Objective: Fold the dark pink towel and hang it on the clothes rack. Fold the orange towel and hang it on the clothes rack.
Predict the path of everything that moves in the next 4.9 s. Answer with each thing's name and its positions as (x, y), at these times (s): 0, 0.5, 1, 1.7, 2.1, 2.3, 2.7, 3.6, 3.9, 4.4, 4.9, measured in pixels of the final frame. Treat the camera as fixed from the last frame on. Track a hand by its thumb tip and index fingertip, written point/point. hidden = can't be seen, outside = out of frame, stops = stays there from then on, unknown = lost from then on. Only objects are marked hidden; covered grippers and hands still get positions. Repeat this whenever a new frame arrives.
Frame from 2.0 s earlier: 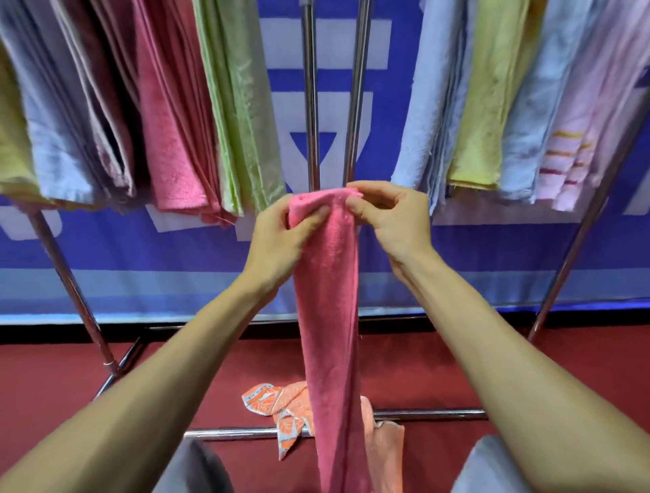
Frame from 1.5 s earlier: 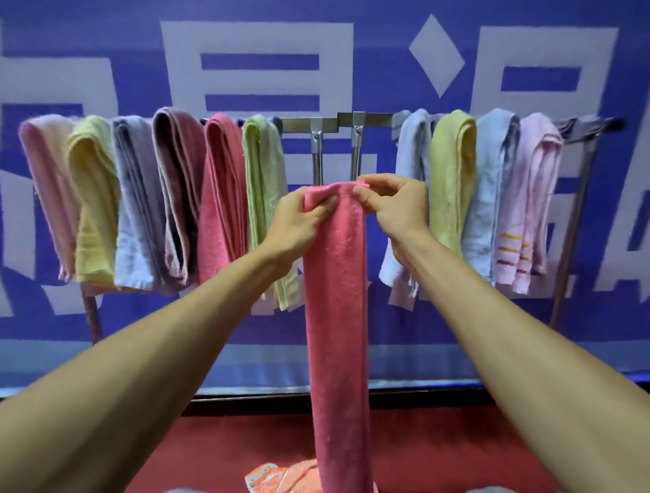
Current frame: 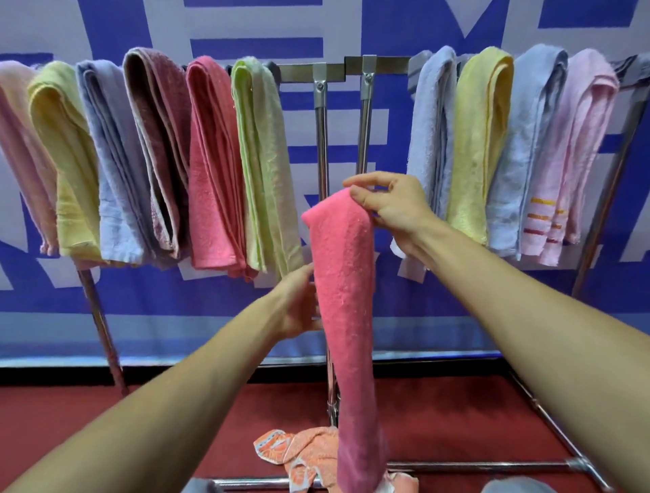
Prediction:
dark pink towel: (347, 315) (393, 311) (526, 254) (593, 169) (649, 178) outside (648, 154) (617, 162) (629, 163) outside outside
left hand: (331, 271)/(334, 290) (379, 226)/(389, 223) (530, 146)/(518, 169) (585, 142)/(580, 169) (634, 128)/outside (634, 134)/outside outside (613, 77)/(592, 79) (633, 55)/(641, 53) (464, 186)/(472, 185) (325, 326)/(328, 324)
right hand: (346, 193)/(344, 184) (423, 179)/(431, 174) (500, 148)/(487, 166) outside/(607, 112) outside/(647, 161) outside/(637, 168) outside (638, 95)/(628, 96) outside/(646, 84) (483, 152)/(481, 159) (370, 312)/(371, 318)

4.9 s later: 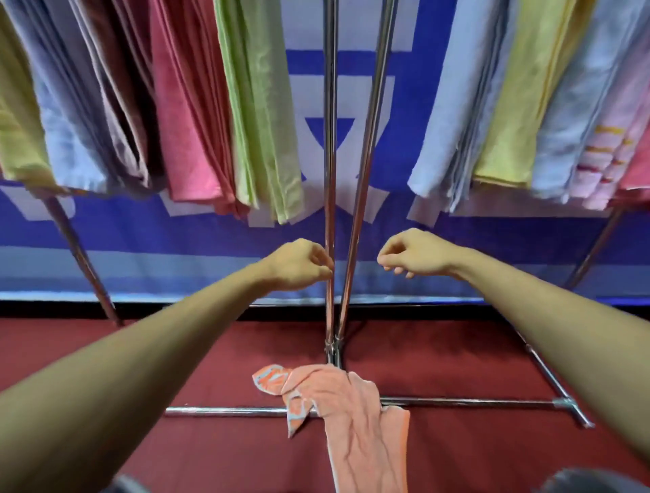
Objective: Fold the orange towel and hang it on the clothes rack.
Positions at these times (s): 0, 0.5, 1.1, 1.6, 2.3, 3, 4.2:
orange patterned towel: (353, 427) (353, 427) (353, 434) (350, 414) (352, 398) (369, 391) (346, 305)
left hand: (329, 274)/(332, 271) (303, 384)/(307, 389) (296, 418)/(296, 423) (308, 347)/(306, 353) (324, 282)/(323, 290) (330, 288)/(330, 296) (264, 234)/(280, 229)
right hand: (380, 259)/(381, 266) (366, 364)/(364, 369) (352, 395)/(348, 394) (341, 356)/(337, 353) (320, 331)/(331, 329) (348, 296)/(355, 311) (403, 241)/(393, 242)

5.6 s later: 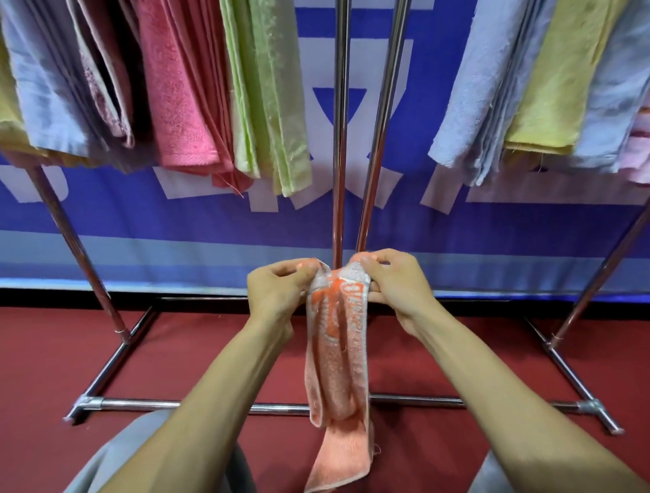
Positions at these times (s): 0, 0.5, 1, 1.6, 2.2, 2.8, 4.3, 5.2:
orange patterned towel: (340, 371) (344, 380) (342, 386) (329, 375) (328, 351) (372, 235) (337, 374) (348, 378)
left hand: (319, 266)/(322, 267) (330, 270)/(330, 268) (350, 282)/(339, 262) (307, 266)/(315, 268) (286, 206)/(296, 207) outside (301, 261)/(310, 264) (338, 268)/(346, 273)
right hand: (360, 257)/(354, 266) (335, 268)/(333, 283) (350, 289)/(324, 281) (340, 305)/(342, 266) (367, 225)/(373, 231) outside (355, 273)/(353, 273) (362, 264)/(368, 282)

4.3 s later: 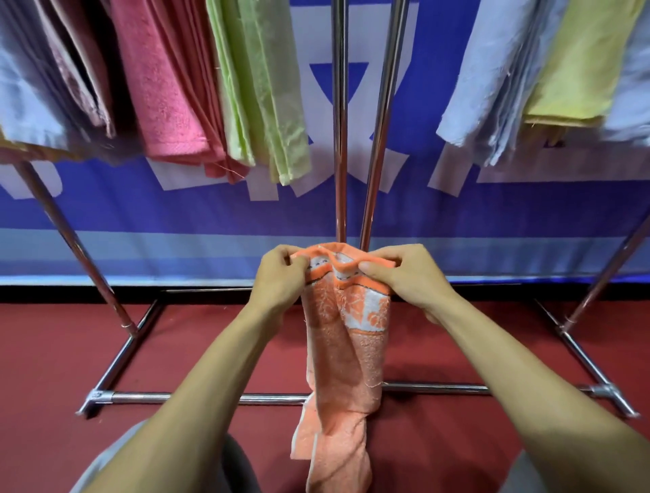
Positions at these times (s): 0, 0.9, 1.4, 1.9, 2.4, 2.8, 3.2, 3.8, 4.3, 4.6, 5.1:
orange patterned towel: (343, 371) (355, 376) (354, 388) (351, 393) (354, 364) (389, 226) (437, 164) (411, 159) (377, 183) (369, 211) (431, 211)
left hand: (302, 254)/(312, 257) (342, 261)/(350, 266) (371, 299)/(368, 267) (346, 290)/(334, 243) (354, 207)/(348, 203) outside outside outside outside (296, 59)/(375, 106) (456, 166)/(441, 151)
right hand: (360, 265)/(358, 265) (367, 256)/(374, 274) (363, 254)/(352, 270) (374, 285)/(356, 279) (383, 202)/(388, 197) outside unknown

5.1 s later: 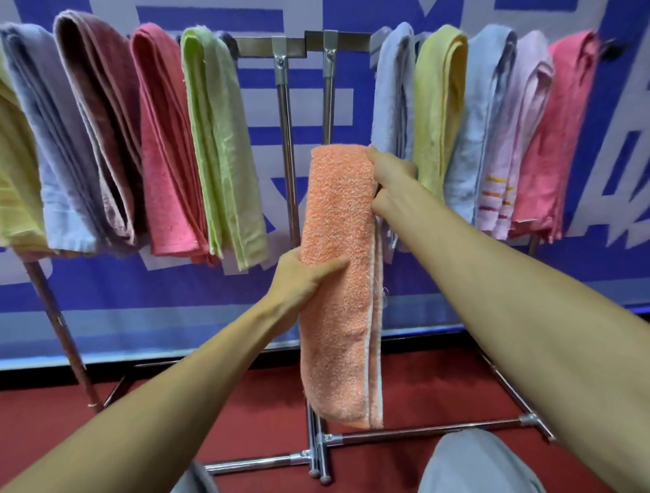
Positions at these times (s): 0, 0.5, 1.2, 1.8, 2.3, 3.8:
orange patterned towel: (341, 285) (352, 276) (347, 272) (387, 255) (370, 254) (371, 245)
left hand: (346, 261)/(340, 253) (349, 176)/(345, 173) (321, 225)/(322, 240) (367, 336)/(371, 316) (364, 162)/(360, 177) (364, 229)/(364, 223)
right hand: (357, 154)/(365, 163) (374, 155)/(361, 180) (337, 183)/(337, 184) (400, 179)/(422, 165) (377, 176)/(383, 158) (361, 150)/(374, 148)

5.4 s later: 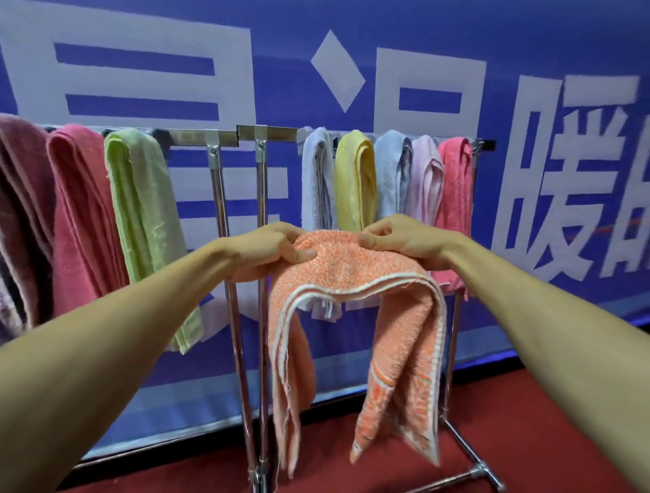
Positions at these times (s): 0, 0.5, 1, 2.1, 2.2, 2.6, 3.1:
orange patterned towel: (350, 280) (375, 197) (462, 103) (501, 148) (500, 150) (493, 156) (487, 171)
left hand: (315, 258)/(321, 266) (355, 186)/(364, 191) (437, 105)/(428, 128) (467, 147)/(469, 134) (472, 149)/(474, 143) (457, 144)/(457, 151) (460, 151)/(453, 159)
right hand: (354, 240)/(359, 260) (375, 163)/(366, 197) (475, 51)/(465, 88) (489, 144)/(487, 142) (492, 142)/(491, 139) (479, 147)/(477, 146) (471, 166)/(474, 162)

